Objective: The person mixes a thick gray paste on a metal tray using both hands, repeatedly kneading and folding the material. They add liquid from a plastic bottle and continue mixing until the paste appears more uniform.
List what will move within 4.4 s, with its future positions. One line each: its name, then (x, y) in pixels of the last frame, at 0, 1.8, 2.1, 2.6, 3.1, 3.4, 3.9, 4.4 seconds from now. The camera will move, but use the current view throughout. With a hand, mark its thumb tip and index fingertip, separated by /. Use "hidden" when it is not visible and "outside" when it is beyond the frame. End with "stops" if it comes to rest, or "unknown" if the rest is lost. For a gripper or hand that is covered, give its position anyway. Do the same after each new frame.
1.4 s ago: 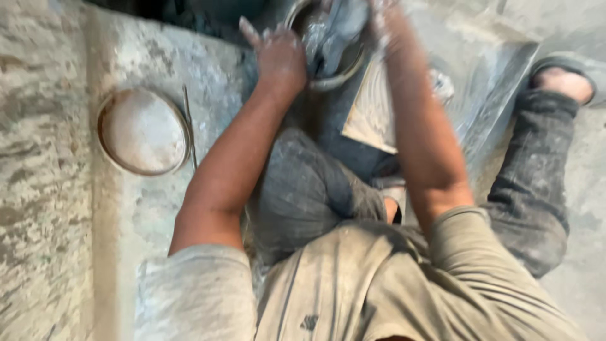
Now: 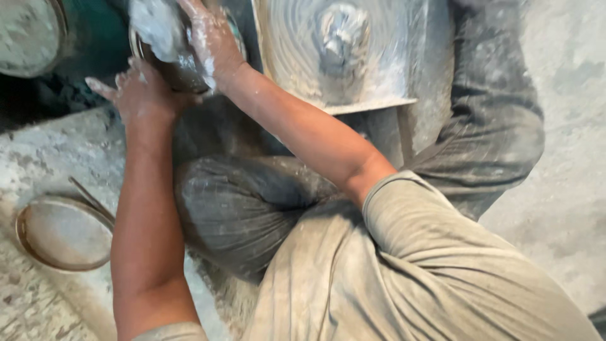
teal and white paint can: (185, 49) (189, 67) (192, 65) (192, 69) (190, 72) (197, 76) (191, 71) (211, 62)
lump of thick gray paste: (343, 36) hidden (346, 38) (322, 44) (341, 53) (343, 54) (337, 33) (359, 43)
left hand: (200, 104)/(131, 53) (198, 111)/(127, 66) (199, 109)/(131, 64) (200, 110)/(131, 66) (195, 122)/(130, 81) (203, 113)/(134, 68) (204, 118)/(133, 73) (213, 94)/(178, 50)

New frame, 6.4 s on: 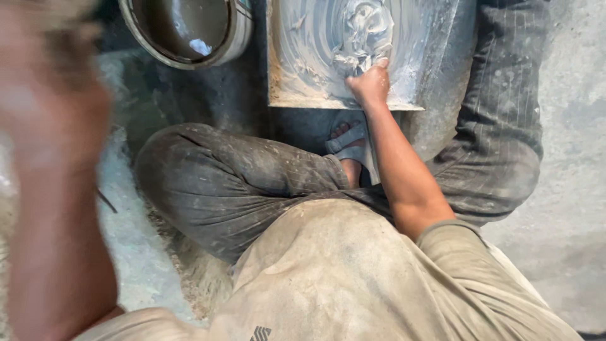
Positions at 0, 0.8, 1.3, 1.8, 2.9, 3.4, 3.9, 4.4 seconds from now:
teal and white paint can: (187, 27) (190, 28) (189, 28) (188, 29) (189, 8) (182, 28) (177, 17) (194, 16)
round metal can lid: (62, 33) (176, 19) (178, 18) (180, 17) (182, 4) (164, 16) (171, 11) (179, 5)
lump of thick gray paste: (365, 36) (352, 53) (348, 35) (360, 43) (356, 20) (341, 31) (353, 18) (354, 9)
left hand: (76, 56)/(71, 53) (194, 73)/(195, 65) unknown
right hand: (349, 75)/(388, 57) (358, 85)/(345, 75) (359, 25)/(363, 4) (298, 66)/(300, 63) (332, 36)/(338, 35) (321, 63)/(307, 45) (372, 42)/outside (386, 23)/(386, 10)

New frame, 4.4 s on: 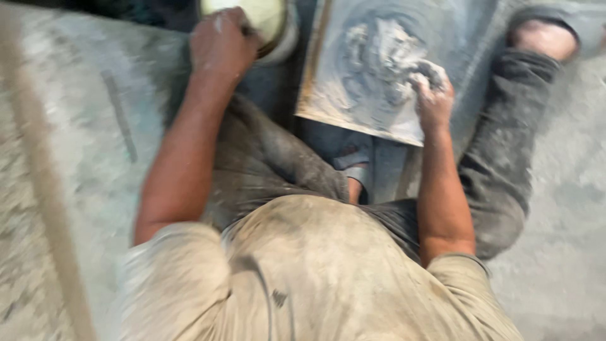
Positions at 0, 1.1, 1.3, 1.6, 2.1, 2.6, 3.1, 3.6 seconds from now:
lump of thick gray paste: (390, 55) (375, 61) (374, 55) (376, 55) (375, 52) (381, 53) (393, 47) (397, 59)
right hand: (415, 73)/(417, 63) (400, 77)/(406, 60) (391, 88)/(396, 72) (392, 82)/(397, 68) (388, 81)/(390, 62) (384, 76)/(394, 53) (359, 97)/(353, 86) (388, 83)/(405, 55)

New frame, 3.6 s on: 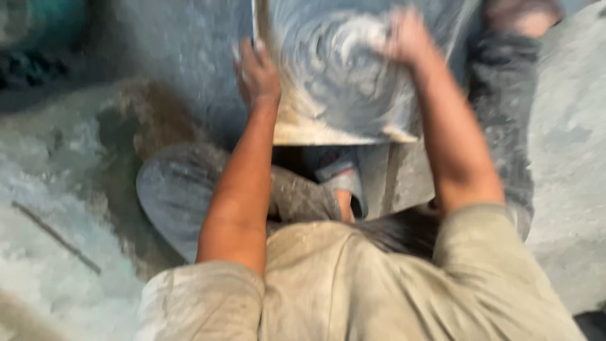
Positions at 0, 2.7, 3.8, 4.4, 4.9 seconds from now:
lump of thick gray paste: (358, 40) hidden outside (347, 72) (356, 39)
left hand: (261, 38)/(247, 32) (268, 55)/(254, 48) (271, 74)/(256, 63) (269, 69)/(253, 59) (268, 70)/(250, 58)

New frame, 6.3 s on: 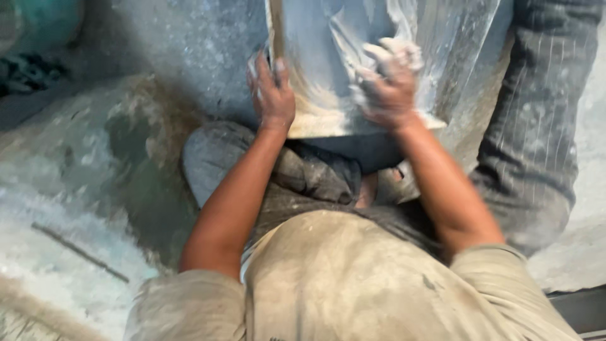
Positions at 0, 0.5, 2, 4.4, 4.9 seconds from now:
lump of thick gray paste: (393, 52) hidden (371, 43) hidden (363, 63)
left hand: (283, 61)/(263, 48) (284, 51)/(261, 38) (284, 46)/(264, 34) (287, 58)/(265, 44) (287, 51)/(264, 37)

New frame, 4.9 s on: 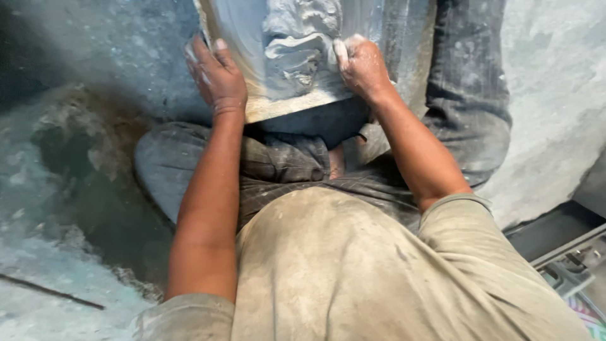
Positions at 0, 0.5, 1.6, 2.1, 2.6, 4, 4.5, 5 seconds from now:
lump of thick gray paste: (303, 36) (304, 40) (321, 13) outside outside hidden outside outside
left hand: (222, 35)/(194, 25) (221, 33)/(194, 21) (225, 34)/(196, 22) (223, 33)/(193, 25) (218, 34)/(195, 24) (227, 59)/(208, 54) (223, 37)/(200, 32) (223, 48)/(198, 42)
right hand: (335, 40)/(344, 51) (358, 28)/(363, 18) (345, 22)/(350, 17) (256, 31)/(238, 19) outside unknown

